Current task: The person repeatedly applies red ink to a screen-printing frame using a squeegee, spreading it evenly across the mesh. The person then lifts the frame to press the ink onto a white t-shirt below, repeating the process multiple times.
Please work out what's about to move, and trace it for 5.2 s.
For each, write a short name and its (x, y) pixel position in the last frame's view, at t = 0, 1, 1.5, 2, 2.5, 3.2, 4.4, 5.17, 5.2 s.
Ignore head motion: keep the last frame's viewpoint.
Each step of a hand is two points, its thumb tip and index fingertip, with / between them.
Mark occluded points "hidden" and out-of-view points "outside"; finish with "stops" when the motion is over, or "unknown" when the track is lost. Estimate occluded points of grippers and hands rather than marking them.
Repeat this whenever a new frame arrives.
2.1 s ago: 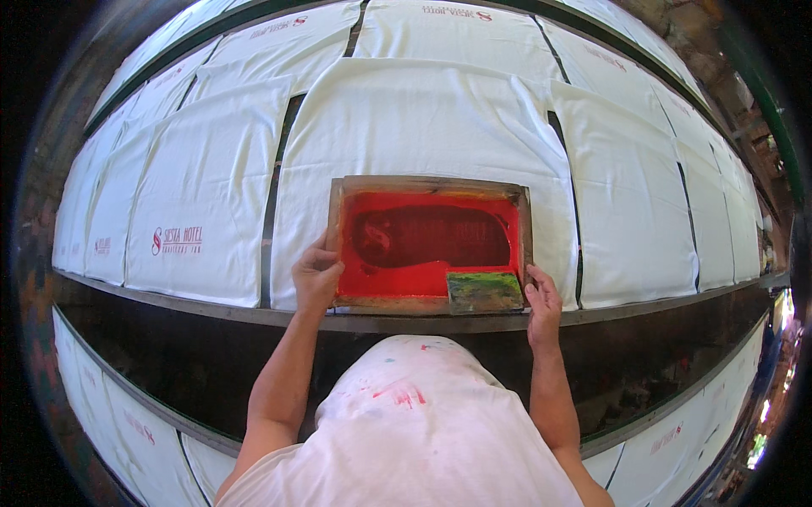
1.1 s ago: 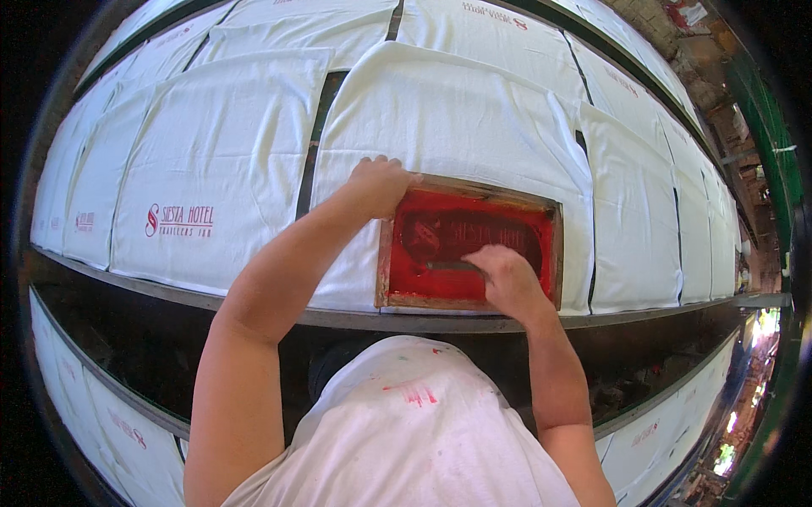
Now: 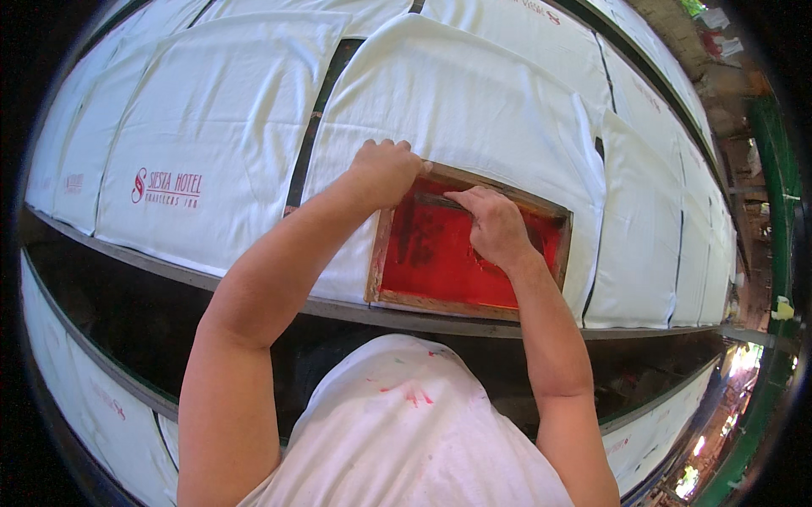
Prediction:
green paint-stained squeegee: (444, 203) (474, 288) (506, 240) (501, 284) (537, 242) (435, 254) (481, 216) (506, 247) (506, 252)
left hand: (397, 188)/(424, 170) (378, 188)/(411, 167) (369, 186)/(407, 163) (371, 193)/(410, 163) (385, 189)/(420, 167) (394, 190)/(427, 168) (381, 188)/(418, 165) (368, 192)/(407, 168) (366, 194)/(407, 168)
right hand: (473, 223)/(449, 203) (509, 296)/(491, 278) (536, 253)/(522, 236) (531, 298)/(521, 280) (531, 259)/(540, 245) (450, 273)/(438, 252) (504, 236)/(484, 218) (540, 256)/(523, 241) (539, 262)/(522, 247)

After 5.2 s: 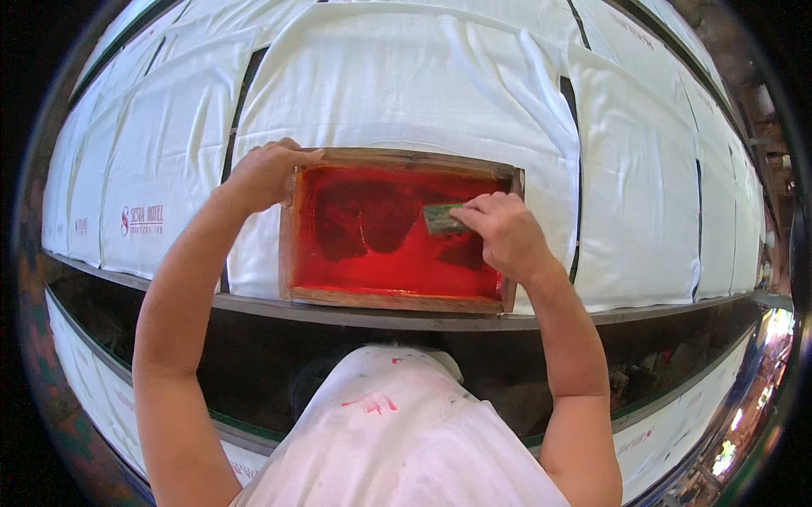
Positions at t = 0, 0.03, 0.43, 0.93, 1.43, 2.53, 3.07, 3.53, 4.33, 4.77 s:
green paint-stained squeegee: (453, 219) (454, 225) (456, 269) (497, 215) (372, 194) (350, 270) (339, 192) (389, 227) (445, 259) (346, 190)
left hand: (288, 186)/(324, 154) (287, 188)/(323, 154) (287, 186)/(322, 148) (300, 196)/(294, 149) (316, 227)/(315, 195) (318, 229)/(317, 198) (310, 227)/(303, 198) (296, 228)/(283, 206) (293, 231)/(293, 192) (307, 227)/(307, 189)
right hand: (487, 227)/(460, 210) (486, 234)/(460, 218) (476, 280)/(456, 261) (494, 233)/(504, 219) (377, 214)/(386, 201) (380, 278)/(358, 259) (369, 194)/(346, 185) (414, 221)/(394, 229) (469, 270)/(450, 252) (377, 198)/(354, 183)

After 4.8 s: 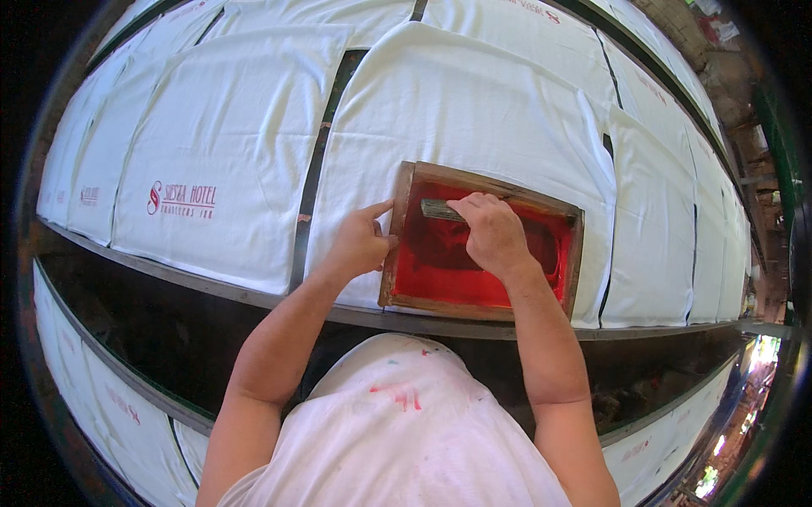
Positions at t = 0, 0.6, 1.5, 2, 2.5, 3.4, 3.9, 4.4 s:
wooden screen-printing frame: (482, 243) (482, 242) (478, 241) (471, 245) (468, 246) (488, 247) (489, 244) (580, 272)
green paint-stained squeegee: (448, 212) (462, 224) (446, 197) (445, 238) (489, 266) (648, 306) stops
left hand: (394, 241)/(390, 204) (400, 242)/(396, 206) (394, 240)/(388, 212) (376, 236)/(359, 213) (367, 237)/(356, 217) (383, 243)/(381, 212) (380, 249)/(389, 229) (503, 281)/(510, 267)
right hand: (474, 224)/(453, 206) (479, 232)/(458, 216) (473, 211)/(452, 196) (491, 241)/(475, 247) (553, 274)/(537, 267) (549, 294)/(564, 273) (555, 296)/(562, 280) (637, 324)/(637, 310)

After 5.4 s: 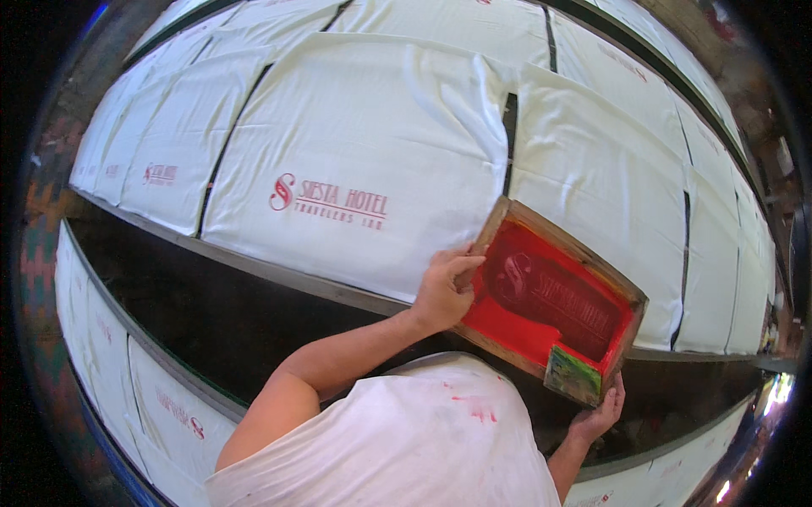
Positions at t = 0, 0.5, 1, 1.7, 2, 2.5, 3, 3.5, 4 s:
wooden screen-printing frame: (549, 299) (607, 238) (623, 267) (603, 280) (604, 280) (597, 279) (610, 279) stops
green paint-stained squeegee: (574, 376) (574, 376) (574, 376) (574, 376) (574, 376) (625, 327) (619, 305) (603, 246) (595, 310)
left hand: (463, 283)/(479, 261) (499, 217)/(514, 196) (548, 265)/(556, 253) (531, 282)/(535, 271) (527, 282)/(531, 270) (533, 283)/(534, 259) (535, 276)/(551, 258) (551, 275)/(551, 264) (552, 277)/(552, 272)
right hand: (612, 390)/(617, 372) (664, 328)/(670, 310) (671, 318)/(671, 302) (649, 327)/(648, 315) (649, 328)/(648, 315) (636, 342)/(639, 325) (632, 320)/(626, 305) (616, 257)/(607, 242) (618, 316)/(608, 302)

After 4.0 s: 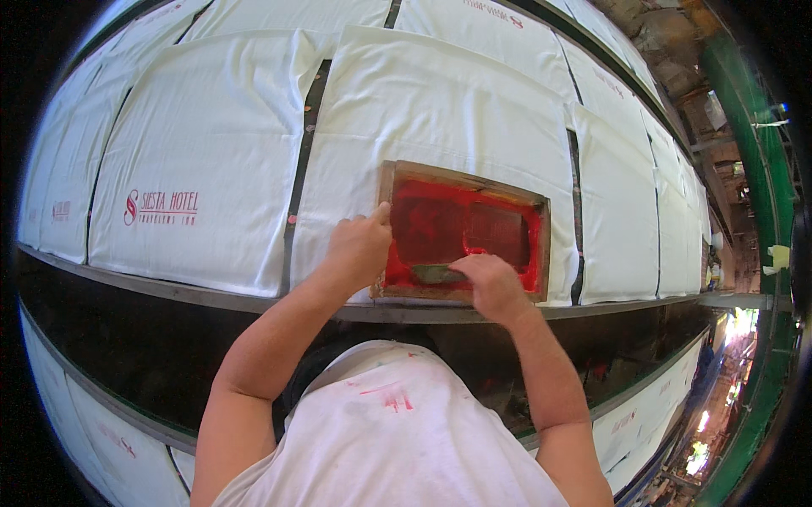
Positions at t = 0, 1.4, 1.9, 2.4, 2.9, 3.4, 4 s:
green paint-stained squeegee: (440, 274) (485, 274) (524, 225) (461, 214) (427, 266) (417, 233) (419, 209)
left hand: (377, 242)/(379, 237) (365, 242)/(371, 227) (364, 202)/(385, 162) (374, 197)/(402, 168) (383, 195)/(405, 169) (380, 191)/(399, 172) (375, 189)/(403, 168)
right hand: (475, 277)/(457, 262) (517, 283)/(504, 268) (528, 244)/(532, 232) (466, 233)/(471, 219) (446, 279)/(431, 260) (448, 244)/(430, 229) (450, 225)/(430, 208)

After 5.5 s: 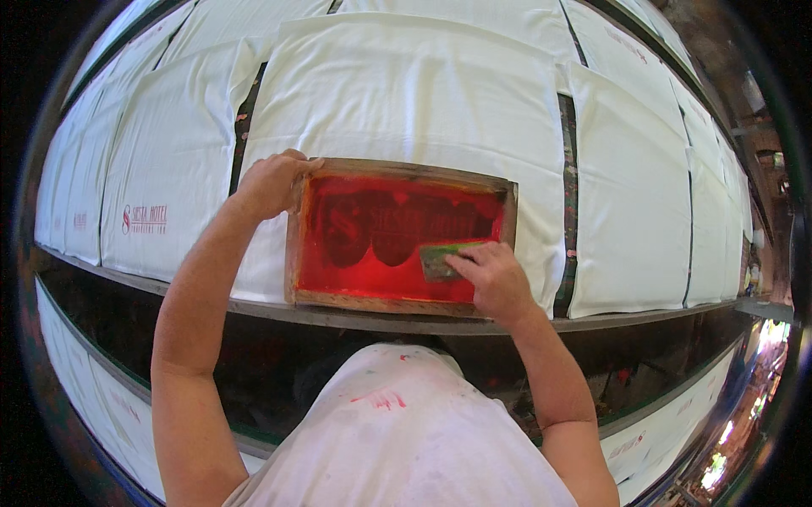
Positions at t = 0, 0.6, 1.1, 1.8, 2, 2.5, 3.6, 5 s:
green paint-stained squeegee: (452, 262) (489, 226) (350, 210) (355, 215) (357, 273) (353, 228) (413, 234) (355, 270)
left hand: (292, 197)/(321, 159) (305, 193)/(333, 158) (316, 191)/(338, 163) (319, 183)/(334, 168) (319, 184)/(335, 165) (315, 181)/(336, 164) (301, 184)/(327, 160) (314, 188)/(332, 166)
right hand: (476, 273)/(452, 257) (483, 243)/(491, 230) (366, 236)/(362, 215) (385, 230)/(363, 209) (386, 285)/(359, 266) (379, 243)/(357, 224) (436, 235)/(412, 240) (381, 278)/(356, 260)

